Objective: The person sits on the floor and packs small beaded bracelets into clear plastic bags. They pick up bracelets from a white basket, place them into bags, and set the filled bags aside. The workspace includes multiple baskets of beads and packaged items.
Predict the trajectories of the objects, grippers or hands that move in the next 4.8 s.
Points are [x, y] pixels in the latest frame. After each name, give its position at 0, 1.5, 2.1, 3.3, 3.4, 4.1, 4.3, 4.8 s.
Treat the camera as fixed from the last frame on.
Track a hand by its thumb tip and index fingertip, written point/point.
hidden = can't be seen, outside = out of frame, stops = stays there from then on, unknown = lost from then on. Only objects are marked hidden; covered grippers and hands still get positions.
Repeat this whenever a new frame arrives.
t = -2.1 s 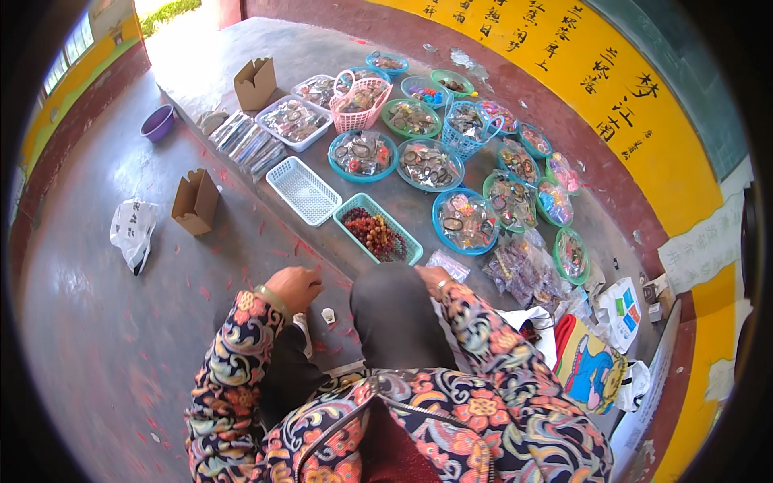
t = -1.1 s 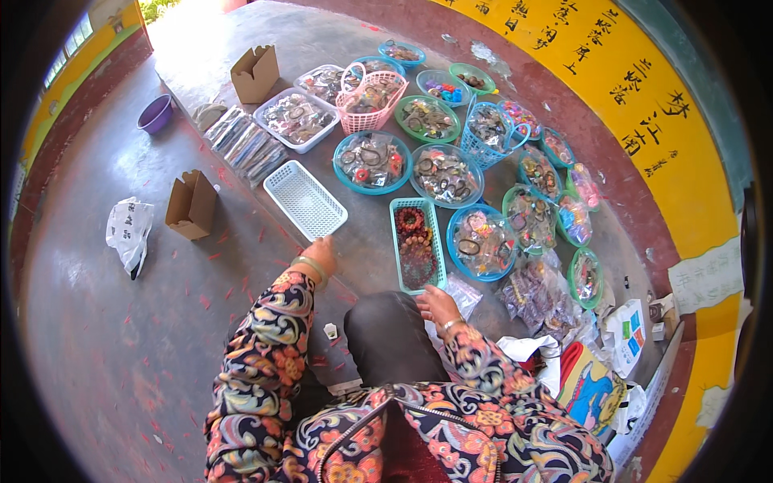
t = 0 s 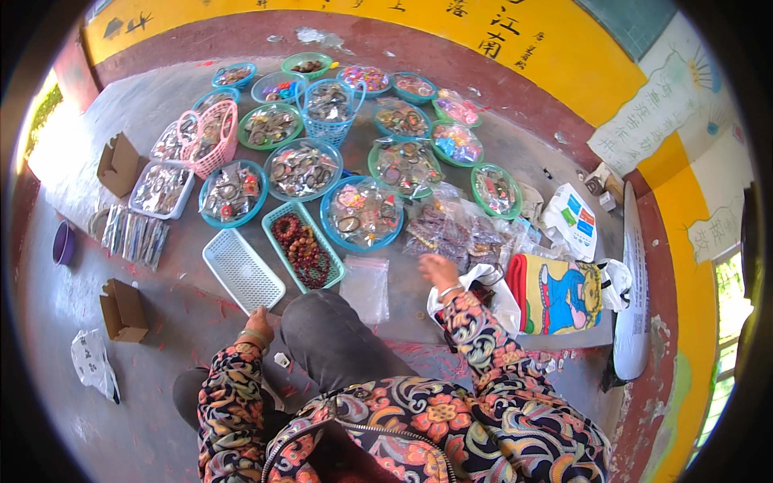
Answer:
clear zip bag: hidden [468, 229] [434, 223] [230, 313] [236, 311] [262, 301] [272, 299] [277, 300]
dark red bead bracelet: hidden hidden [445, 217] [239, 313] [243, 311] [283, 293] [289, 289] [296, 291]
left hand: [265, 325]/[265, 309] [254, 325]/[252, 320] [258, 293]/[257, 286] [207, 321]/[222, 295] [214, 319]/[229, 293] [221, 326]/[247, 299] [230, 316]/[254, 294] [237, 312]/[260, 293]
right hand: [424, 258]/[420, 257] [490, 237]/[487, 240] [456, 228]/[450, 218] [309, 247]/[298, 266] [311, 251]/[300, 266] [299, 258]/[297, 266] [306, 254]/[314, 260] [311, 253]/[306, 266]

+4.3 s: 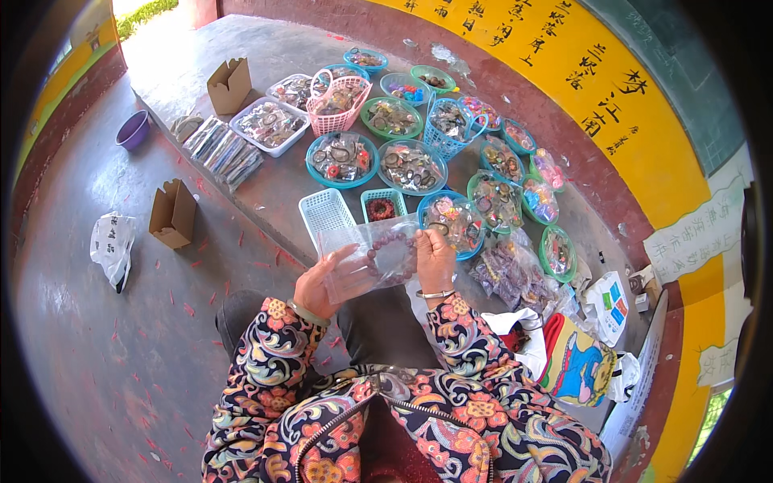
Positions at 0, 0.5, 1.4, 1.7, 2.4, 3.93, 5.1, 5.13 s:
clear zip bag: [372, 257] [373, 259] [402, 239] [403, 249] [401, 234] [430, 286] stops
dark red bead bracelet: [393, 255] [395, 260] [407, 237] [393, 242] hidden hidden hidden hidden
left hand: [331, 253]/[356, 246] [336, 253]/[360, 248] [327, 248]/[348, 253] [329, 248]/[347, 255] [333, 253]/[344, 255] [336, 266]/[342, 266] [327, 270]/[333, 270] [327, 271]/[333, 270]
right hand: [418, 232]/[419, 241] [420, 234]/[409, 243] [416, 222]/[417, 230] [416, 230]/[419, 239] [412, 220]/[414, 224] [409, 311]/[407, 300] [411, 298]/[422, 278] [411, 297]/[422, 279]

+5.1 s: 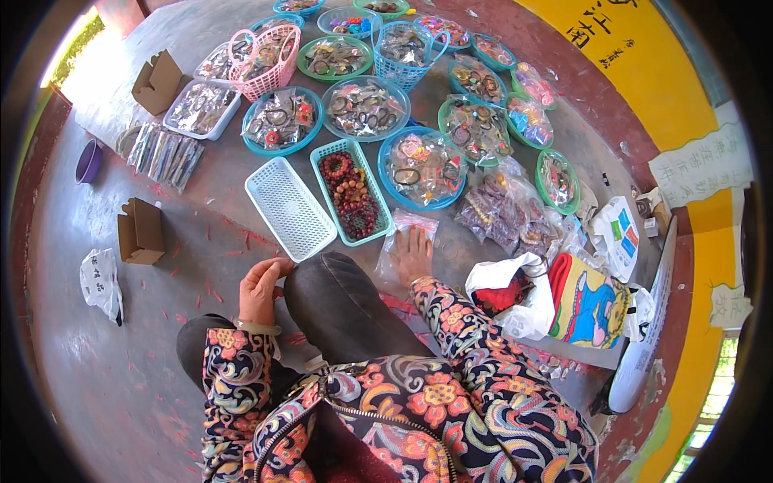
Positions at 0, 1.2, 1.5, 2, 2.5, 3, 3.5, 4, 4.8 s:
clear zip bag: hidden [518, 194] [513, 180] [533, 197] [428, 198] [260, 229] [255, 222] [331, 182] [357, 169]
dark red bead bracelet: hidden hidden hidden [525, 212] [426, 222] [280, 255] [278, 244] [349, 198] [343, 183]
left hand: [275, 265]/[284, 262] [294, 263]/[305, 253] [295, 266]/[304, 256] [303, 262]/[314, 252] [314, 258]/[306, 234] [268, 255]/[278, 230] [254, 244]/[265, 223] [240, 237]/[260, 223] [241, 240]/[263, 232]
right hand: [392, 255]/[401, 232] [516, 204]/[521, 206] [502, 193]/[510, 196] [542, 197]/[539, 196] [453, 182]/[436, 177] [339, 180]/[316, 187] [313, 210]/[293, 210] [389, 163]/[372, 165] [366, 141]/[370, 150]

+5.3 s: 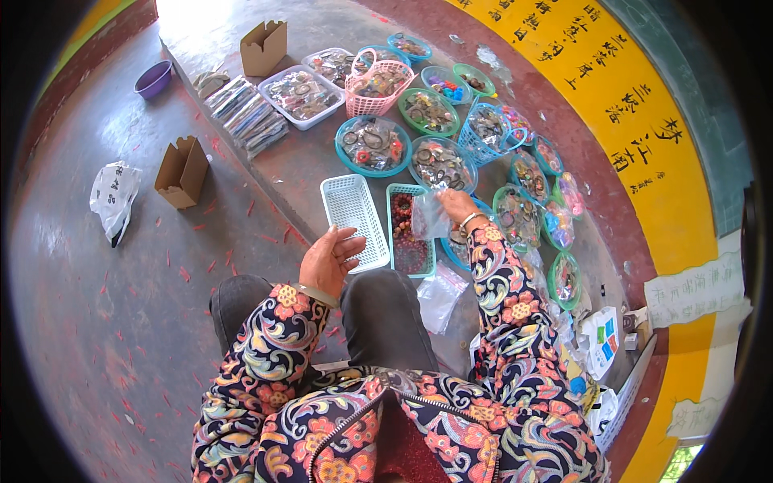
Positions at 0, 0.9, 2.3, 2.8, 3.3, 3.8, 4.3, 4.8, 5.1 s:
clear zip bag: [430, 215] [483, 265] [438, 291] [434, 295] stops
left hand: [334, 226]/[355, 231] [333, 231]/[352, 236] [337, 238]/[353, 246] [339, 242]/[353, 251] [338, 244]/[354, 250] [344, 248]/[360, 253] [362, 259]/[372, 255] [404, 312]/[412, 290] [406, 307]/[417, 290]
right hand: [442, 193]/[440, 200] [499, 252]/[497, 251] [416, 302]/[429, 286] unknown

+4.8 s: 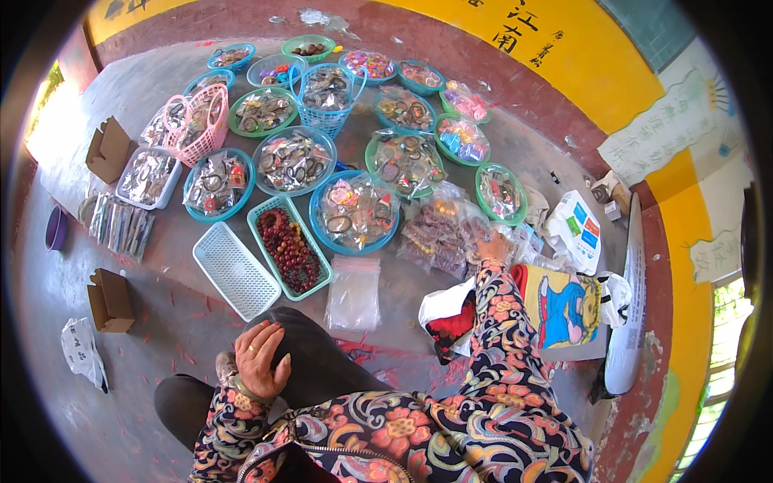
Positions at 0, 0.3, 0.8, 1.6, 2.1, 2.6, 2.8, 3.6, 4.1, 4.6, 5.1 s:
clear zip bag: [486, 235] [476, 229] [492, 217] [239, 340] [230, 333] [278, 230] [277, 226] [280, 212] [313, 251] [361, 258] [353, 286]
dark red bead bracelet: hidden hidden [492, 219] [258, 334] [239, 340] [264, 244] [266, 234] [243, 252] [243, 252] hidden hidden
left hand: [284, 358]/[277, 334] [282, 352]/[282, 331] [281, 351]/[284, 331] [213, 349]/[239, 317] [195, 342]/[220, 323] [203, 295]/[217, 287] [206, 297]/[222, 292] [208, 299]/[225, 294] [210, 302]/[226, 298] [215, 305]/[230, 301] [216, 307]/[230, 304]
right hand: [474, 239]/[488, 231] [468, 231]/[478, 224] [492, 224]/[496, 219] [267, 278]/[250, 292] [264, 292]/[257, 299] [290, 195]/[296, 204] [281, 193]/[292, 196] [277, 185]/[288, 186] [325, 217]/[328, 218] [364, 285]/[361, 274] [347, 314]/[344, 306]

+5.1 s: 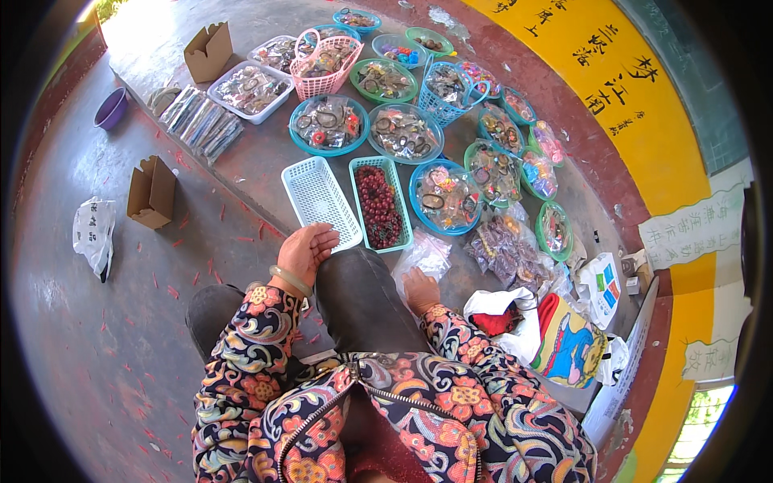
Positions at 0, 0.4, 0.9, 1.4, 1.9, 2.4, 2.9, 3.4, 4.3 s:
right hand: [407, 284]/[406, 276] [406, 290]/[402, 280] [432, 250]/[436, 244] [429, 248]/[430, 246] [423, 248]/[425, 245] [428, 246]/[430, 247] [413, 273]/[419, 256] [407, 264]/[417, 244] [405, 264]/[417, 245]

